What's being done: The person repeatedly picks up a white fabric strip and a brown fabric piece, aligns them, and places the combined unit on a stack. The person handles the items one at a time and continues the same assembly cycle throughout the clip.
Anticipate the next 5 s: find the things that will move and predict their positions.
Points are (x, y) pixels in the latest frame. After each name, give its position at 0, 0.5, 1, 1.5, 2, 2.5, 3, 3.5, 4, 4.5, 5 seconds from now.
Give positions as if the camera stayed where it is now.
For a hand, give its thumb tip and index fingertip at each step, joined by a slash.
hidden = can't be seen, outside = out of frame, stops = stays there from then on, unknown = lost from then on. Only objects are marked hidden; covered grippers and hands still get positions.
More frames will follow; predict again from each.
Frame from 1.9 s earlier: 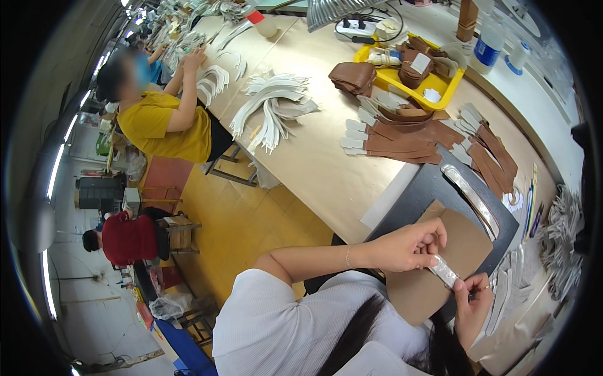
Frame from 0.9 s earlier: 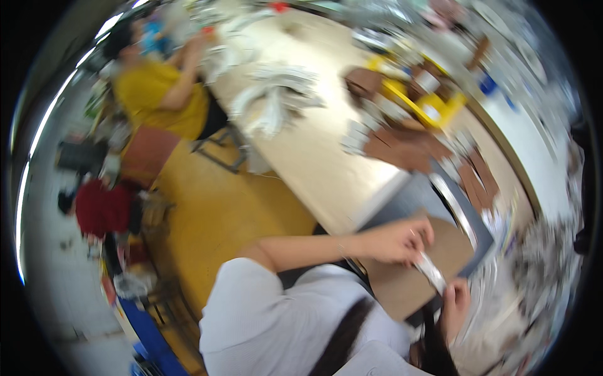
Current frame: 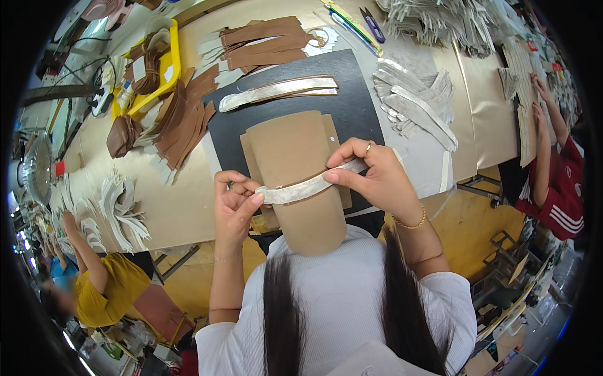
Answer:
white fabric strip: (305, 189) (304, 192) (303, 194) (302, 198) (292, 179) (317, 165) (269, 179) (298, 176) (315, 173) (304, 171) (285, 170)
brown fabric piece with grey tab: (303, 180) (302, 183) (305, 202) (305, 206) (295, 186) (320, 172) (310, 178) (301, 183) (312, 167) (309, 178) (311, 177)
left hand: (260, 196)/(240, 176) (252, 199)/(233, 176) (251, 199)/(232, 175) (252, 201)/(233, 176) (249, 196)/(231, 172) (252, 192)/(235, 165) (250, 191)/(233, 162) (256, 189)/(241, 164) (274, 184)/(273, 168) (275, 180)/(275, 166) (282, 173)/(275, 155)
right hand: (328, 177)/(335, 167) (339, 169)/(339, 163) (332, 171)/(338, 157) (334, 179)/(333, 167) (344, 207)/(328, 168) (258, 243)/(245, 192) (307, 229)/(290, 174) (324, 203)/(337, 141) (345, 185)/(349, 139) (345, 185)/(333, 131) (305, 218)/(288, 189)

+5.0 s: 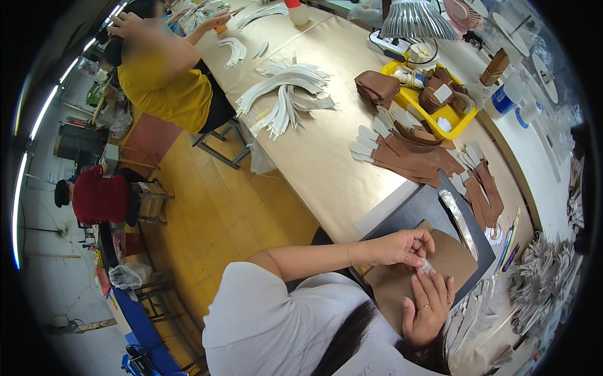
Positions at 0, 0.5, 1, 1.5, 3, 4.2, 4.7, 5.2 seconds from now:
white fabric strip: (428, 269) (428, 277) (427, 281) (434, 281) (456, 227) (451, 226) stops
white fabric strip: hidden hidden hidden hidden hidden (478, 310) (476, 307) (494, 309)
left hand: (422, 266)/(429, 253) (422, 265)/(427, 250) (419, 261)/(424, 247) (431, 266)/(440, 264) (438, 198)/(441, 190) (448, 166)/(448, 156) (467, 154)/(461, 142) (481, 147)/(481, 148)
right hand: (403, 300)/(417, 278) (420, 319)/(421, 294) (415, 333)/(449, 311) (451, 329)/(458, 298) (477, 321)/(485, 318) (471, 315)/(476, 313) (473, 316)/(477, 317) (488, 318)/(488, 318)

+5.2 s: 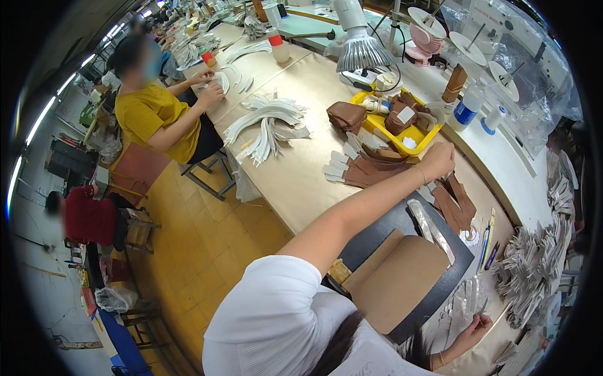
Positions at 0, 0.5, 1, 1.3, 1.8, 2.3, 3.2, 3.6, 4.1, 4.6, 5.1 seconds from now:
white fabric strip: (484, 307) (490, 312) (491, 325) (425, 305) (406, 281) (408, 287) (404, 287) (406, 286) (401, 286) stops
brown fabric piece with grey tab: (458, 186) (494, 187) (414, 285) (408, 285) (410, 279) (411, 283) (408, 287) (408, 285) (395, 280) (395, 277) (394, 274)
left hand: (447, 159)/(448, 159) (493, 189)/(496, 185) (401, 262)/(404, 258) (398, 257)/(402, 259) (399, 253)/(402, 264) (393, 269)/(401, 263) (389, 265)/(391, 251) (377, 253)/(383, 239) stops
right hand: (479, 317)/(480, 317) (485, 321)/(489, 316) (487, 332)/(490, 326) (438, 307)/(436, 306) (414, 282)/(413, 287) (414, 288)/(417, 290) (411, 289)/(426, 293) (426, 301)/(430, 302) (415, 293)/(416, 297) (418, 292)/(414, 291) (411, 295)/(411, 294)

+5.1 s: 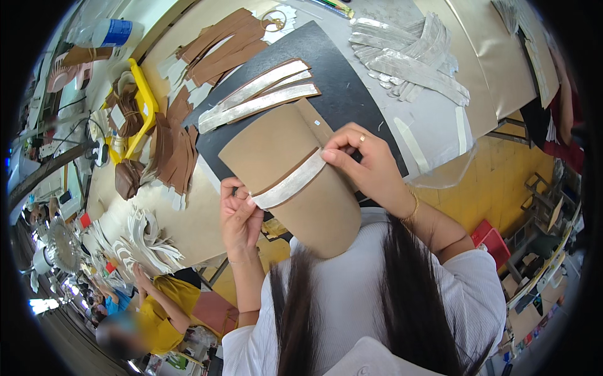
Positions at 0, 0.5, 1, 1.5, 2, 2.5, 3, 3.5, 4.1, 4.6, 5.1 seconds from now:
white fabric strip: (295, 181) (295, 168) (287, 179) (293, 216) (256, 94) stops
brown fabric piece with grey tab: (290, 172) (291, 160) (283, 171) (287, 210) (254, 88) hidden hidden hidden hidden hidden hidden
white fabric strip: hidden hidden hidden (427, 78) (422, 75) (439, 69) (449, 53) (311, 216) (293, 213) (304, 206) (303, 209)
brown fabric piece with grey tab: hidden hidden hidden hidden (206, 42) (215, 36) (200, 20) (312, 194) (309, 211) (310, 190) (304, 196)
left hand: (251, 198)/(238, 180) (242, 201)/(224, 187) (250, 196)/(233, 179) (227, 242)/(220, 232) (207, 116)/(201, 111) (188, 71)/(179, 72) (163, 89)/(164, 67) (264, 210)/(272, 199) (269, 217)/(275, 201) (273, 218)/(259, 195) (272, 219)/(255, 197)
right hand: (327, 158)/(330, 153) (273, 268)/(239, 217) (348, 219)/(316, 147) (396, 83)/(392, 69) (402, 75)/(401, 69) (440, 69)/(439, 63) (460, 71)/(458, 53) (330, 206)/(337, 197) (300, 204)/(313, 196) (321, 200)/(326, 186) (317, 202)/(324, 187)

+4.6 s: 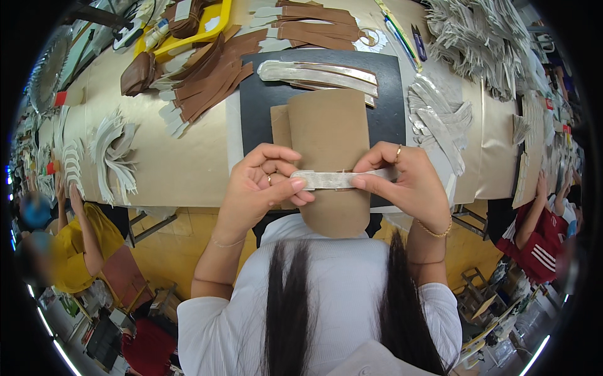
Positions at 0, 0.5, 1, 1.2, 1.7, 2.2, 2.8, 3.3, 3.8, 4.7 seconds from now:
white fabric strip: (345, 180) (342, 182) (344, 182) (342, 184) (336, 187) (333, 188) (336, 181) (309, 176) (323, 172) (323, 77)
brown fabric piece with grey tab: (347, 171) (341, 173) (344, 173) (340, 176) (344, 193) (344, 193) (344, 189) (335, 185) (327, 181) (324, 67)
left hand: (299, 181)/(294, 154) (295, 183)/(287, 155) (283, 181)/(273, 151) (272, 182)/(262, 150) (278, 179)/(268, 151) (277, 179)/(267, 150) (276, 177)/(268, 148) (277, 170)/(271, 146) (276, 171)/(272, 149) (270, 74)/(272, 68)
right hand: (357, 182)/(364, 173) (353, 182)/(364, 173) (370, 185)/(374, 173) (379, 183)/(379, 177) (362, 181)/(364, 174) (363, 173)/(363, 170) (376, 196)/(385, 159) (332, 242)/(326, 170) (341, 222)/(357, 159) (432, 141)/(437, 130)

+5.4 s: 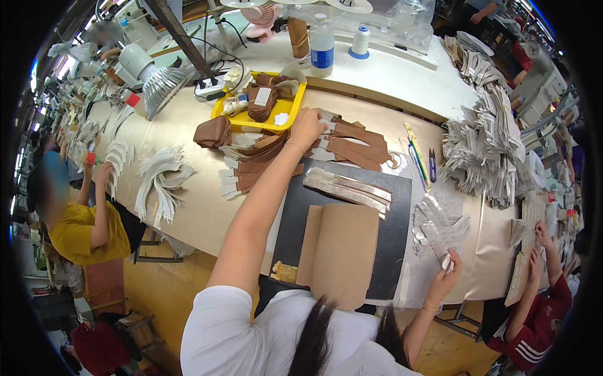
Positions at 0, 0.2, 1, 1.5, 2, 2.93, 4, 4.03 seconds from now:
white fabric strip: (447, 262) (464, 263) (469, 261) (362, 277) (346, 263) (350, 262) (349, 270) (350, 271)
brown fabric piece with grey tab: (349, 130) (350, 129) (375, 273) (355, 261) (350, 256) (353, 255) (363, 259) (364, 259)
left hand: (323, 123)/(318, 117) (322, 123)/(319, 118) (335, 233)/(342, 222) (314, 239)/(329, 250) (321, 254)/(331, 250) (321, 256)/(325, 248) (304, 256)/(302, 239) (302, 256)/(300, 238)
right hand: (449, 261)/(450, 255) (464, 264)/(467, 259) (468, 268)/(467, 264) (370, 275)/(375, 277) (353, 263)/(361, 264) (361, 265)/(368, 264) (374, 276)/(380, 270) (377, 277)/(381, 274)

